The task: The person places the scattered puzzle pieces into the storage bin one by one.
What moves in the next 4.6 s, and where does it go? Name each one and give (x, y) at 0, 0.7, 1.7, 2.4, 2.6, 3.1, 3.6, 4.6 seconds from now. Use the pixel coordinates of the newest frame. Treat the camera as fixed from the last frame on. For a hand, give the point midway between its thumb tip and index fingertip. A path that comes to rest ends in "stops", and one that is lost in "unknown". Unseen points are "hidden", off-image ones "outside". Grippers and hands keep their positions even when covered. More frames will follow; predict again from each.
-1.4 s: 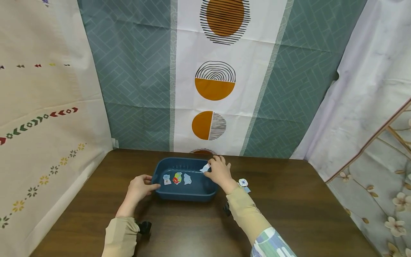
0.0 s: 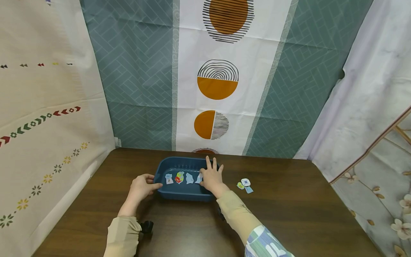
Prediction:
right hand: (198, 179) (197, 178) (203, 163) (230, 163) (237, 166) (246, 176) (246, 182) (244, 182)

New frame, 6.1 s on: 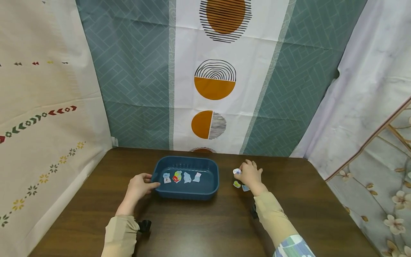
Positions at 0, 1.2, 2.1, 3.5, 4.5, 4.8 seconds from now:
round white puzzle piece: (237, 172) (207, 171) (204, 177) (205, 180) stops
right hand: (237, 174) (205, 173) (202, 178) (203, 175) (220, 165) (228, 170)

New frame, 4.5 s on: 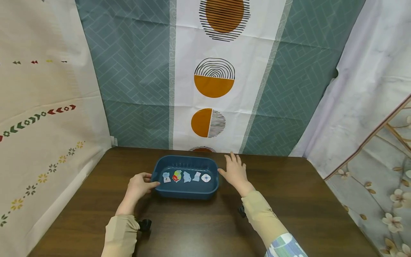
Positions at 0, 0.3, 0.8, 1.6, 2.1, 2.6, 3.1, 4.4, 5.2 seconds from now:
yellow-green puzzle piece: (236, 183) (236, 183) (236, 183) (236, 183) (236, 182) (229, 171) (211, 165) (175, 183) (172, 188)
right hand: (220, 163) (228, 167) (233, 180) (235, 185) (235, 186) (228, 174) (209, 167) (174, 184) (171, 188)

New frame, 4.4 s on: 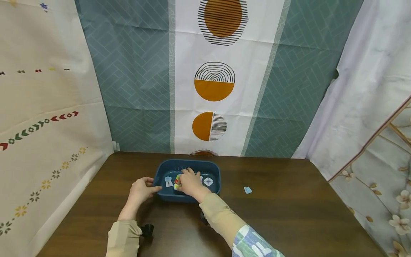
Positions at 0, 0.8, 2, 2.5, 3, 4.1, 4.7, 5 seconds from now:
right hand: (176, 188) (173, 192) (185, 175) (212, 167) (233, 173) (246, 190) stops

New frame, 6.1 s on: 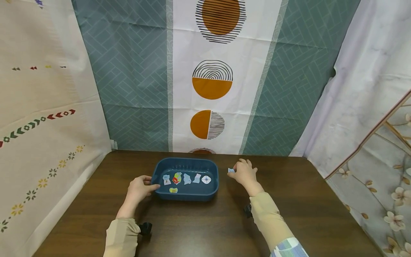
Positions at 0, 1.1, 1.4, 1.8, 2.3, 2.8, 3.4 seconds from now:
small light blue puzzle piece: (231, 171) (194, 176) (191, 179) (187, 184) stops
right hand: (229, 173) (191, 179) (188, 181) (185, 186) stops

